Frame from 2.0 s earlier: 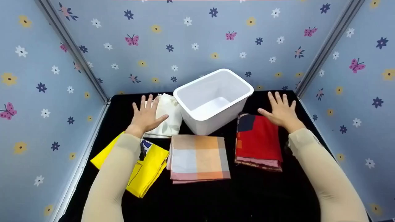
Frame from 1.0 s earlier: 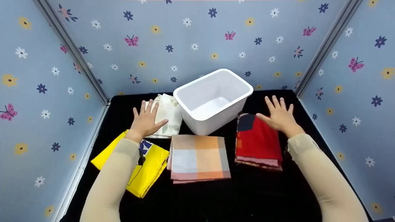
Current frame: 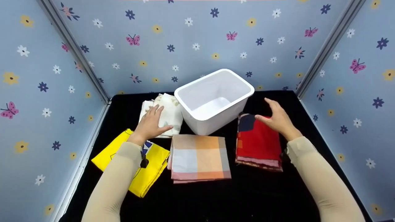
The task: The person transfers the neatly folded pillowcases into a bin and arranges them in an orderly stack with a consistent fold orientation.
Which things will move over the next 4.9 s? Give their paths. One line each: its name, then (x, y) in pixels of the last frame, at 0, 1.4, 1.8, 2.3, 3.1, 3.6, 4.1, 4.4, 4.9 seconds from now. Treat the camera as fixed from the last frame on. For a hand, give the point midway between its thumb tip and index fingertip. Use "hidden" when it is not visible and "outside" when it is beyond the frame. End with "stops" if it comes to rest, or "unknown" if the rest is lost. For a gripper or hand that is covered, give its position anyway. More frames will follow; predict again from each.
left hand: (163, 114) (167, 122) (169, 123) (170, 125) (172, 127) (172, 129) (173, 131) (176, 131) (178, 134)
right hand: (255, 105) (250, 112) (246, 114) (241, 117) (233, 119) (230, 121) (224, 125) (220, 128) (216, 132)

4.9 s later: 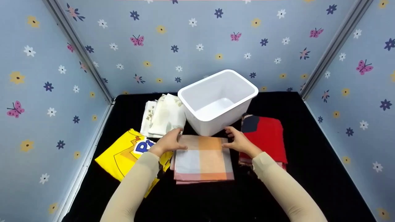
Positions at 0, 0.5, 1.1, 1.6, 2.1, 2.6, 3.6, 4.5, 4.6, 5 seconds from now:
left hand: (181, 135) (181, 135) (181, 138) (180, 139) stops
right hand: (219, 133) (216, 137) (215, 139) (215, 142) (217, 144) (219, 143) (221, 142) (222, 148) (223, 148) (225, 145)

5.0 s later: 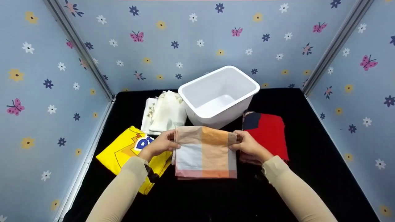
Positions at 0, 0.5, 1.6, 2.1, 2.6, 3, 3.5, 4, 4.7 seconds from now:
orange plaid folded pillowcase: (206, 152) (207, 144) (210, 129) (211, 127) (210, 127) (210, 123) (212, 118) (215, 111) (217, 105)
left hand: (179, 138) (178, 130) (179, 116) (180, 114) (180, 113) (179, 110) (180, 106) (182, 101) (185, 96)
right hand: (226, 142) (226, 133) (232, 114) (232, 110) (230, 112) (231, 110) (232, 104) (234, 95) (235, 88)

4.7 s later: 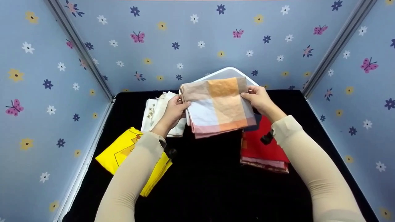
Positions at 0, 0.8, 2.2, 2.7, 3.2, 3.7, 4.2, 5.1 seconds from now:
orange plaid folded pillowcase: (218, 107) (218, 107) (221, 93) (221, 88) (221, 82) (218, 76) (218, 84) (217, 91)
left hand: (186, 97) (187, 97) (187, 90) (188, 90) (190, 88) (188, 80) (189, 87) (192, 93)
right hand: (236, 90) (235, 97) (239, 83) (241, 76) (242, 68) (240, 65) (238, 74) (234, 80)

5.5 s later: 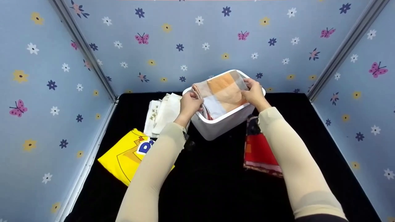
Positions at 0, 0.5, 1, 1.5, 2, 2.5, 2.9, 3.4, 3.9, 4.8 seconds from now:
orange plaid folded pillowcase: (220, 96) (219, 108) stops
left hand: (196, 96) (197, 94) (199, 93) (202, 94) (202, 96) (206, 98) (208, 100) (210, 102) (215, 105) (224, 113)
right hand: (238, 84) (239, 84) (240, 84) (243, 84) (246, 85) (250, 87) (254, 91) (258, 96) (264, 101) (272, 109)

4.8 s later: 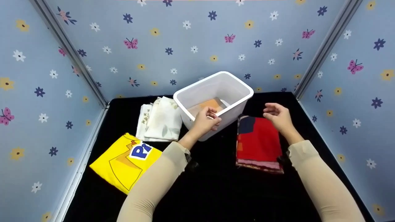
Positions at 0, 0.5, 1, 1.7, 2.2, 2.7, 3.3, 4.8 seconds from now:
left hand: (215, 113) (219, 117) (223, 122) (228, 129) (231, 132) (233, 136) (237, 141) (244, 143)
right hand: (260, 107) (262, 111) (264, 115) (268, 120) (269, 123) (271, 128) (270, 132) (268, 134)

